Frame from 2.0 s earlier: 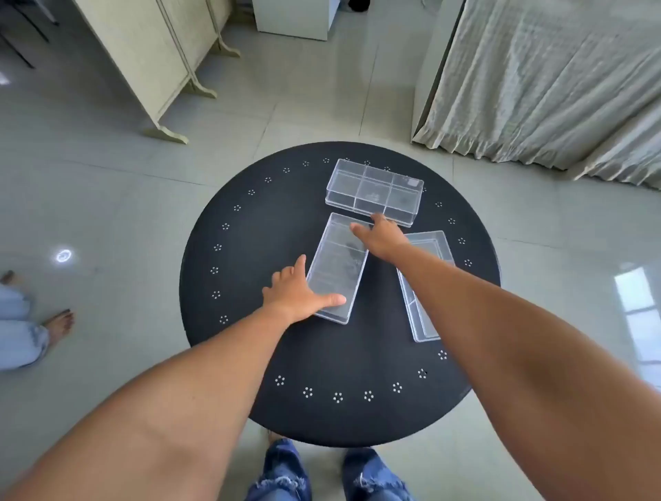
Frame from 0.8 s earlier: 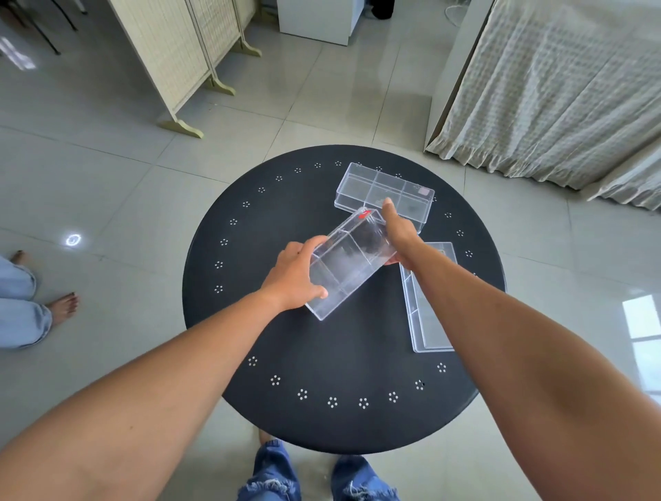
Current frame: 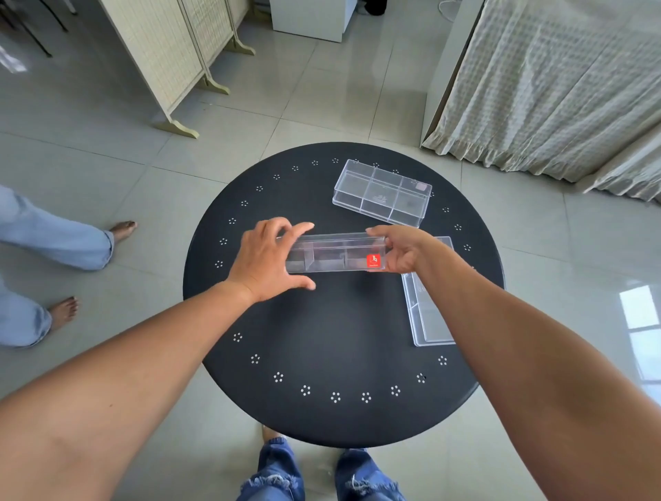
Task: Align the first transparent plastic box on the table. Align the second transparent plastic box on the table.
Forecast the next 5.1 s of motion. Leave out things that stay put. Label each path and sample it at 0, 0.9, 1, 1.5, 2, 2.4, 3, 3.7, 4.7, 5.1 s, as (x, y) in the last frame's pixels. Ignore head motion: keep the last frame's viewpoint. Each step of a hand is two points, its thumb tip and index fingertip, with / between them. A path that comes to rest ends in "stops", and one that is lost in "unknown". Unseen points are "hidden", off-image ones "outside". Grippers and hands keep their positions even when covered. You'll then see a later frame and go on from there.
clear plastic compartment box: (335, 253) (330, 265) (331, 266) (336, 270) stops
clear plastic compartment box: (429, 297) (429, 297) (429, 297) (429, 297) (429, 297) (447, 288) (478, 272) (459, 265) (447, 266) (447, 266)
left hand: (310, 279)/(306, 224) (288, 266)/(287, 245) (287, 267)/(289, 246) (304, 243)/(300, 217) (426, 254)/(420, 223) (439, 249)/(419, 222) (465, 235)/(450, 208) (430, 244)/(409, 234) (415, 194)/(413, 177) (358, 211)/(352, 154)
right hand: (362, 237)/(362, 244) (379, 257)/(366, 252) (377, 259)/(373, 252) (389, 256)/(402, 246) (415, 329)/(478, 300) (422, 336)/(467, 308) (538, 290)/(510, 299) (503, 270)/(503, 295) (484, 231)/(500, 216) (411, 220)/(440, 175)

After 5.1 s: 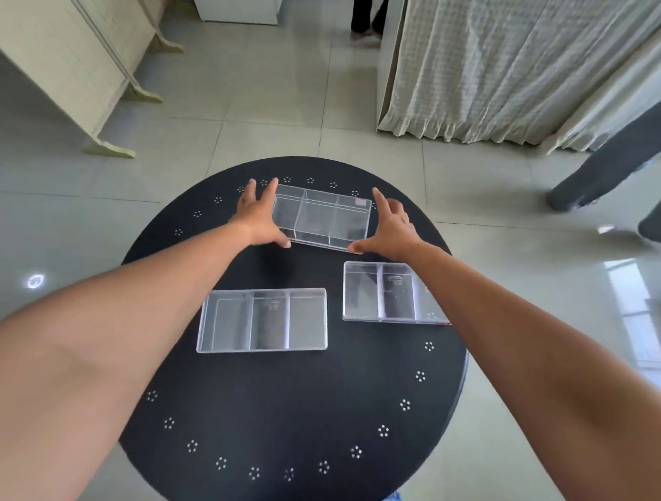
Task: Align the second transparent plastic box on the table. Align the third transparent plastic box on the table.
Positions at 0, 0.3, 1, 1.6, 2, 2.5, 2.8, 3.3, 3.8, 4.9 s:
clear plastic compartment box: (263, 320) (263, 320) (263, 320) (263, 320) (263, 320) (263, 320) (263, 320) (265, 326) (181, 382) (141, 405)
clear plastic compartment box: (321, 218) (316, 217) (320, 180) (320, 199) (323, 206) stops
left hand: (289, 247)/(272, 180) (295, 242)/(268, 184) (288, 174)/(270, 154) (289, 196)/(278, 202) (292, 205)/(288, 205) (254, 227)/(248, 214) (211, 293)/(197, 275) (203, 344)/(213, 327) (124, 396)/(127, 382) (120, 376)/(130, 344)
right hand: (349, 249)/(375, 189) (340, 251)/(356, 193) (363, 168)/(348, 201) (359, 191)/(363, 211) (362, 200)/(363, 214) (366, 234)/(365, 214) (332, 306)/(329, 284) (320, 341)/(307, 337) (252, 392)/(229, 381) (275, 371)/(285, 341)

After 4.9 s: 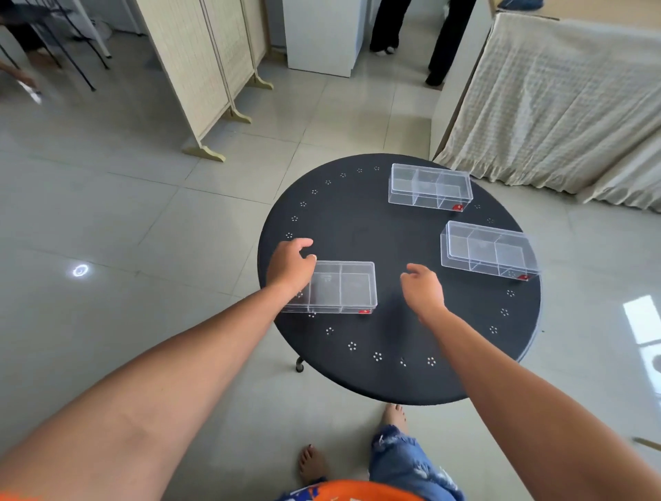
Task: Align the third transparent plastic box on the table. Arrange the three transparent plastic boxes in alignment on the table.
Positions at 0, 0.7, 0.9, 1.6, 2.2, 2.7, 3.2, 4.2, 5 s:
clear plastic compartment box: (490, 250) (487, 251) (484, 254) (399, 232) (324, 236) (325, 242) (326, 250) stops
clear plastic compartment box: (431, 187) (431, 187) (431, 187) (431, 187) (431, 187) (431, 187) (431, 187) (417, 179) (334, 189)
left hand: (310, 256)/(311, 241) (454, 239)/(433, 226) (461, 241)/(436, 230) (367, 219)/(374, 216) (286, 225)/(284, 220) (290, 229)/(281, 223) (358, 182)/(355, 172) (383, 181)/(390, 177) (299, 195)/(291, 191)
right hand: (408, 278)/(408, 266) (533, 253)/(546, 245) (532, 255)/(540, 252) (443, 240)/(435, 233) (364, 239)/(358, 234) (366, 240)/(365, 230) (460, 206)/(460, 200) (457, 189)/(443, 187) (374, 200)/(362, 199)

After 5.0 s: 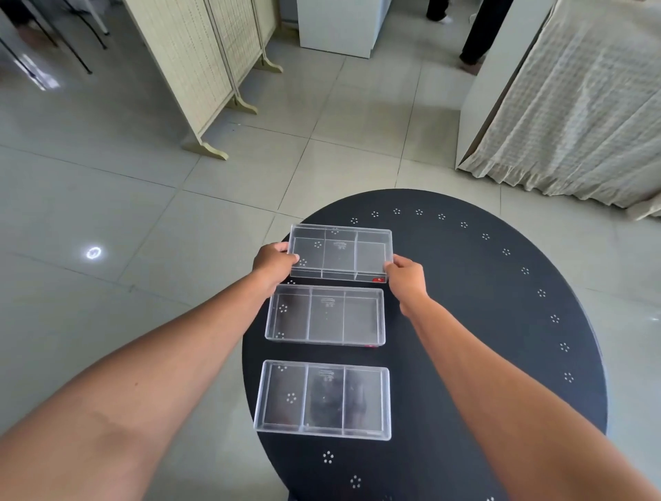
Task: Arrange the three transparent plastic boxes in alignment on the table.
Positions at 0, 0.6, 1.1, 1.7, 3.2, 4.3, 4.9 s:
clear plastic compartment box: (323, 400) (323, 400) (323, 400) (323, 400) (323, 400) (324, 394) (321, 363)
clear plastic compartment box: (326, 315) (326, 315) (326, 315) (330, 314) (330, 301) stops
left hand: (295, 258)/(287, 247) (292, 254)/(287, 239) (290, 253)/(284, 236) (284, 289)/(263, 270) (275, 304)/(275, 284) (273, 384)/(269, 365) (273, 350)/(271, 340)
right hand: (392, 269)/(376, 267) (385, 268)/(371, 257) (381, 264)/(371, 253) (375, 291)/(394, 285) (384, 309)/(374, 310) (370, 392)/(372, 391) (366, 358)/(366, 356)

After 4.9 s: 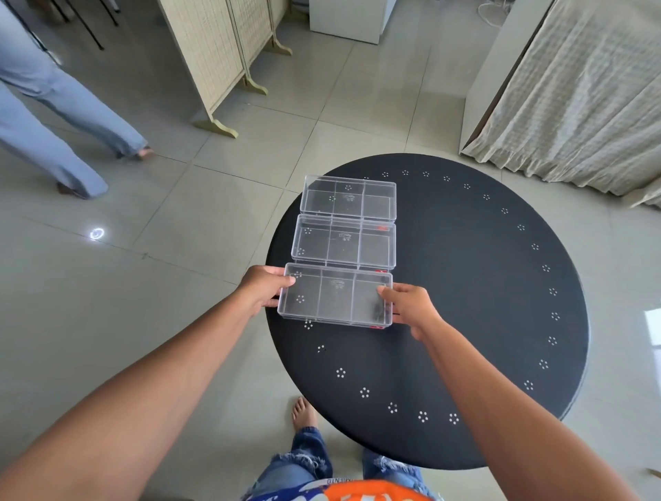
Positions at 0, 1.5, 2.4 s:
left hand: (294, 281)/(291, 275) (297, 279)/(293, 272) (298, 275)/(282, 264)

